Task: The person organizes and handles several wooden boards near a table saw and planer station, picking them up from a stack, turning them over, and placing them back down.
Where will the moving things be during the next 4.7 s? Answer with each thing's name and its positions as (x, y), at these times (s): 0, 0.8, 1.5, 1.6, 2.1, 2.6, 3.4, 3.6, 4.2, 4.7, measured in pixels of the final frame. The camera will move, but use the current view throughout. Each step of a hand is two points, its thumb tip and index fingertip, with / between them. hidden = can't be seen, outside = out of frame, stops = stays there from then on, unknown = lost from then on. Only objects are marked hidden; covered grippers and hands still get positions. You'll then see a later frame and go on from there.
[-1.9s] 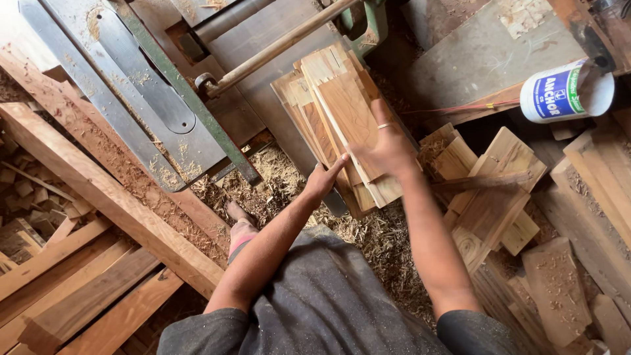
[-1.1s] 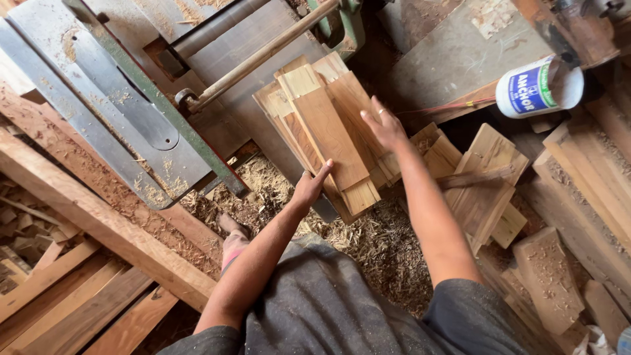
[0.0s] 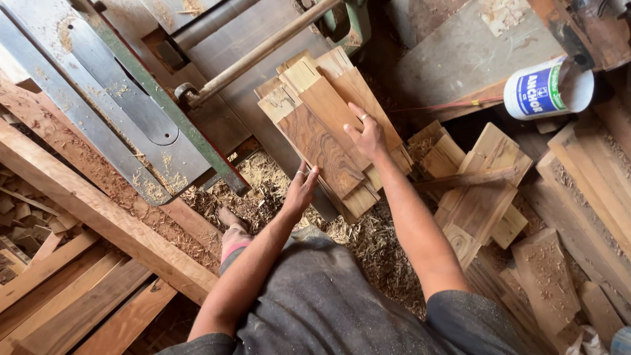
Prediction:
tan board with pale tenons: (332, 118) (337, 121) (346, 122) stops
green metal saw fence with guide rod: (173, 110) (173, 110) (173, 110) (173, 110) (173, 110) (173, 110) (143, 70) (148, 68) (157, 81) (167, 100)
left hand: (315, 167)/(304, 160) (313, 165)/(298, 152) (324, 166)/(305, 150) (320, 171)/(304, 155) (259, 195)/(263, 185) (210, 153)/(211, 147) (242, 135)/(238, 134) (247, 136)/(241, 133) (257, 141)/(248, 141) (258, 145)/(249, 151)
right hand: (348, 125)/(352, 103) (349, 129)/(350, 113) (358, 124)/(363, 105) (367, 119)/(374, 103) (377, 146)/(384, 134) (347, 189)/(355, 181) (411, 47)/(404, 50) (440, 1)/(425, 12) outside outside

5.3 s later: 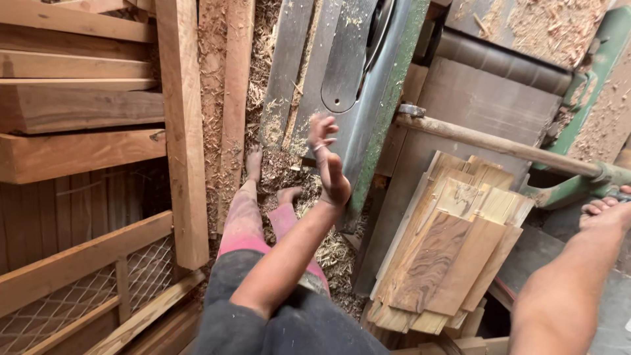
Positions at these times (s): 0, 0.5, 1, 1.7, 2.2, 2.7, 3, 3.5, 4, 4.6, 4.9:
green metal saw fence with guide rod: (385, 106) (378, 105) (383, 106) (452, 79) (464, 83) (466, 78) (480, 78) (469, 77) (469, 61) stops
black locking handle: (617, 195) (612, 191) (609, 196) outside outside (622, 199) (613, 192) (621, 185) outside stops
narrow wooden stick: (463, 354) (463, 354) (463, 354) (463, 354) (463, 354) (463, 354) (463, 354) (463, 354) (463, 354) (552, 326) outside
left hand: (337, 162)/(331, 121) (322, 148)/(319, 111) (331, 144)/(323, 107) (425, 192)/(430, 184) (418, 188)/(421, 182) (411, 181)/(412, 175) (418, 182)/(418, 177) (408, 159)/(406, 158) (405, 108)/(395, 107) (426, 116)/(419, 112) (421, 111)/(414, 109)
right hand: outside/(625, 189) outside/(624, 182) outside/(615, 188) (597, 161)/(609, 161) (626, 211)/outside (624, 173)/(618, 179) (615, 190)/(608, 192) (608, 168)/(622, 181) (444, 325)/(441, 329) (488, 281)/(474, 267) (436, 291)/(447, 300)

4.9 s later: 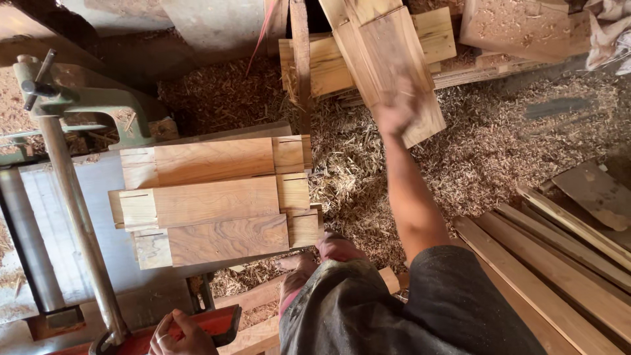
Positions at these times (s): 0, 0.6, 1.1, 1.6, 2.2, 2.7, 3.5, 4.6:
wide tenoned board with a knot: (394, 59) (416, 73) (384, 178) outside outside outside outside outside
left hand: (176, 316)/(178, 321) (176, 305)/(178, 310) (173, 327)/(148, 327) outside outside outside (289, 337)/(272, 330) (276, 336)/(262, 329)
right hand: (389, 88)/(398, 71) (437, 136)/(431, 133) (460, 217)/(446, 206) (424, 291)/(405, 282) (385, 328)/(385, 340) (370, 312)/(368, 306) (376, 293)/(377, 286) (361, 287)/(367, 282)

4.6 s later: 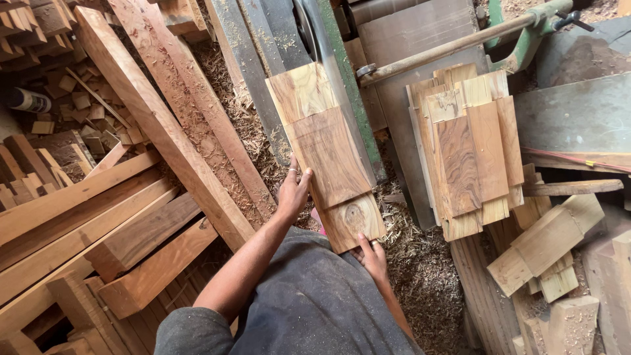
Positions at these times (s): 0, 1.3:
left hand: (309, 171)/(289, 156) (326, 187)/(321, 168)
right hand: (362, 236)/(357, 241) (392, 224)/(394, 216)

